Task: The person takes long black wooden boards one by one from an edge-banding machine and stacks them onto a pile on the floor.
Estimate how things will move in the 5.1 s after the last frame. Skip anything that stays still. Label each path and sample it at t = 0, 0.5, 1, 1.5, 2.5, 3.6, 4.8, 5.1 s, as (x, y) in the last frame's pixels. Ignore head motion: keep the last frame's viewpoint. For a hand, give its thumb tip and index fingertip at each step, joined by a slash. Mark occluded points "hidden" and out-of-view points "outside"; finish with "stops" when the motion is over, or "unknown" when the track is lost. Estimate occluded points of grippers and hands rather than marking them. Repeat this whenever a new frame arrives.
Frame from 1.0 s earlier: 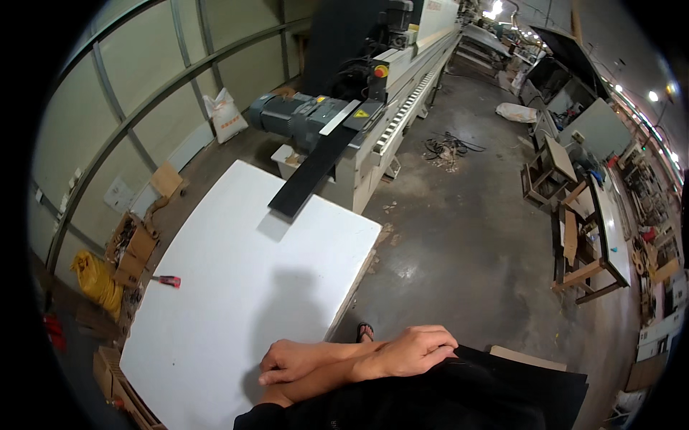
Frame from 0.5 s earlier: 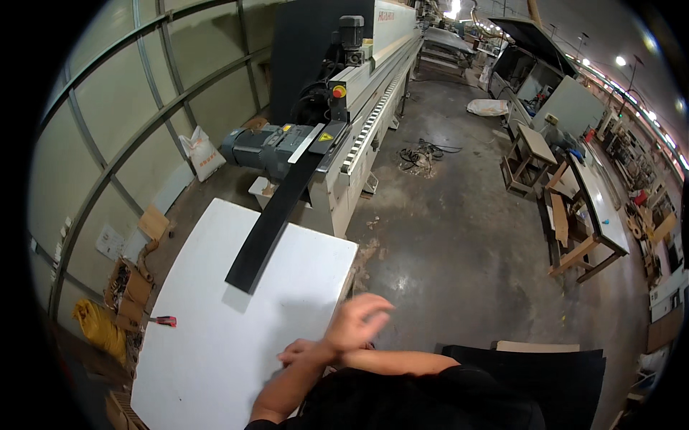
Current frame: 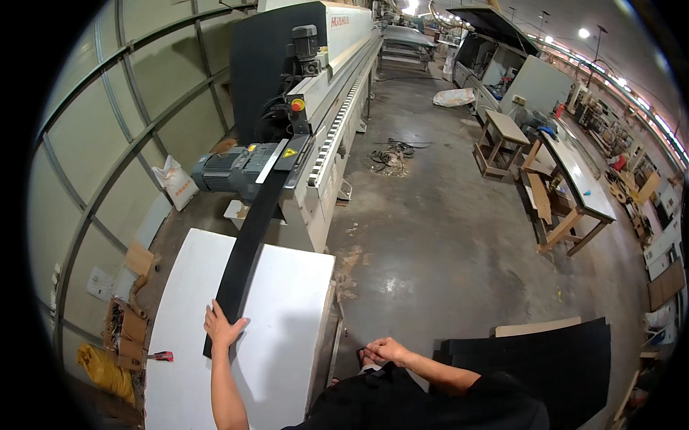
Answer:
long black wooden board: (247, 247) (239, 267) (229, 289) (222, 300) (227, 320) (271, 348) (486, 344) (499, 340)
left hand: (244, 324)/(211, 303) (236, 367)/(201, 344) (232, 411)/(195, 388) outside/(195, 426) outside outside (173, 312)/(167, 302) (223, 313)/(217, 299)
right hand: (365, 346)/(365, 353) (328, 342)/(329, 349) (272, 304)/(274, 311) (251, 265)/(253, 274) (228, 350)/(228, 353) (265, 381)/(261, 383) (486, 347)/(476, 344) (496, 347)/(487, 343)

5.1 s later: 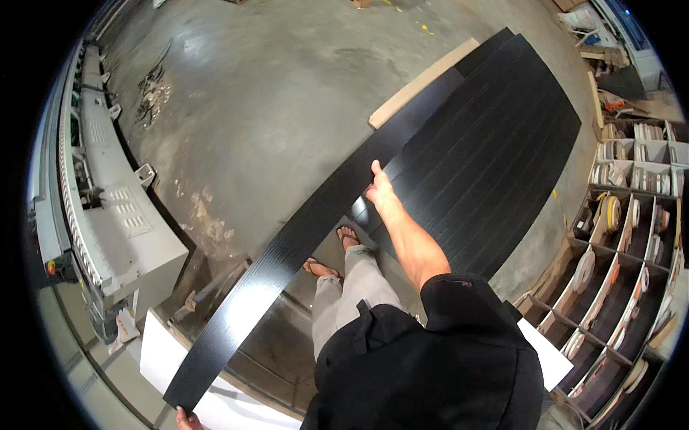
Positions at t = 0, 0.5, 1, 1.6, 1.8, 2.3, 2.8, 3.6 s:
long black wooden board: (325, 209) (361, 153) (402, 126) (399, 138) (401, 138) (407, 132) (418, 108) (418, 108)
left hand: (188, 411)/(180, 404) (229, 313)/(224, 305) (308, 226)/(304, 225) (332, 211)/(324, 216) (336, 208)/(329, 212) (343, 203)/(340, 207) (318, 259)/(321, 265) (204, 350)/(197, 354)
right hand: (371, 162)/(359, 164) (369, 240)/(369, 250) (404, 314)/(401, 319) (398, 327)/(397, 329) (400, 325)/(399, 326) (406, 322)/(405, 324) (405, 296)/(404, 300) (371, 206)/(372, 212)

